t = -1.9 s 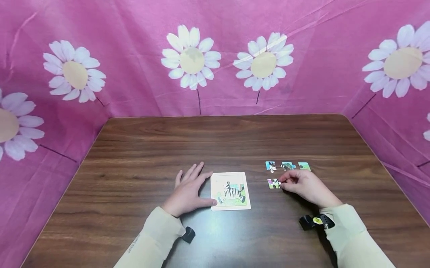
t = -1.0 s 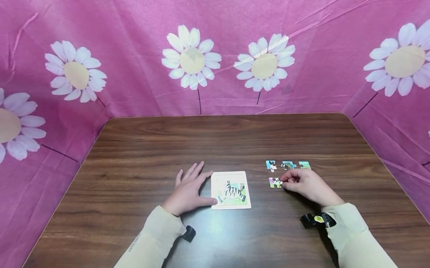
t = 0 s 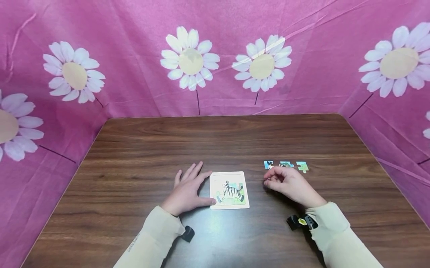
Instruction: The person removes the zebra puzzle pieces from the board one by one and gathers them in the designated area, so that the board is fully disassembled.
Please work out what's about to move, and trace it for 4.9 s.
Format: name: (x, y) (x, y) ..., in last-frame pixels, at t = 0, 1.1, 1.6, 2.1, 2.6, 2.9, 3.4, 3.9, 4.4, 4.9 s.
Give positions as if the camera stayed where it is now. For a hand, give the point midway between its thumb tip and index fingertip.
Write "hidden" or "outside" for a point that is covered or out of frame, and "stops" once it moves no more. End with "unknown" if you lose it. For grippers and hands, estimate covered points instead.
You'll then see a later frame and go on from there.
right hand: (270, 184) (241, 187) (233, 188) (233, 189) (233, 189) (234, 189) (235, 189) (231, 190) (231, 191) (230, 188)

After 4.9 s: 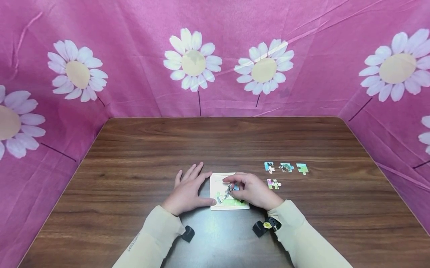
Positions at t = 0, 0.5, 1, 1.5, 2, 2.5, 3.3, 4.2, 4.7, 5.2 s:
zebra-striped center puzzle piece: (228, 190) (230, 190) (230, 190) (235, 192) (244, 195) (257, 197) (276, 193) (289, 183) stops
right hand: (230, 190) (233, 194) (237, 188) (242, 191) (252, 193) (265, 195) (284, 189) (297, 180) stops

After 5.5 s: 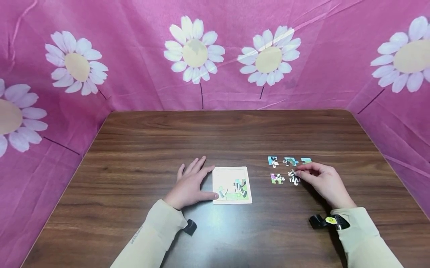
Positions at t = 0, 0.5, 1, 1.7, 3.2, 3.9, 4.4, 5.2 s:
zebra rump puzzle piece: (240, 184) (240, 184) (240, 184) (240, 184) (241, 189) (240, 183) (248, 184) (276, 186)
right hand: (303, 172) (300, 170) (281, 176) (254, 188) (249, 191) (249, 184) (256, 182) (288, 185)

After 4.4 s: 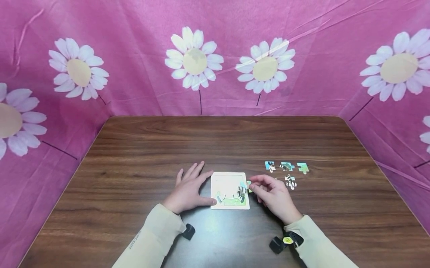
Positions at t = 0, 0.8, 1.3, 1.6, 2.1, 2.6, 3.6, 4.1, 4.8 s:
zebra rump puzzle piece: (245, 188) (273, 190) (284, 187) (291, 183) (297, 181) (303, 181) (308, 180) stops
right hand: (254, 186) (285, 189) (297, 186) (303, 183) (308, 180) (314, 178) (321, 177) (317, 180) (320, 177)

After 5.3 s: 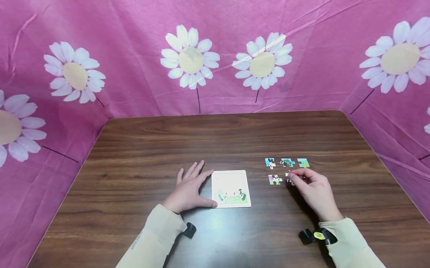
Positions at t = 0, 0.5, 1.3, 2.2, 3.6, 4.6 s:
left hand: (219, 189) (219, 189) (219, 189) (218, 188) (221, 203) (217, 192)
right hand: (295, 176) (257, 185) (227, 197) (225, 198) (227, 200) (226, 194)

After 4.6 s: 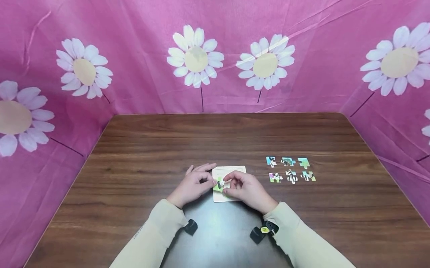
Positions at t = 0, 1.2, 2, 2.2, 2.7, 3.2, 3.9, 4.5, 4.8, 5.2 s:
green corner puzzle piece with hoof: (219, 185) (238, 178) (251, 187) (256, 189) (266, 191) (273, 191) (277, 194) (278, 194) (278, 194) hidden
right hand: (228, 189) (243, 185) (259, 193) (265, 194) (275, 197) (283, 196) (288, 198) (288, 198) (287, 196) (262, 198)

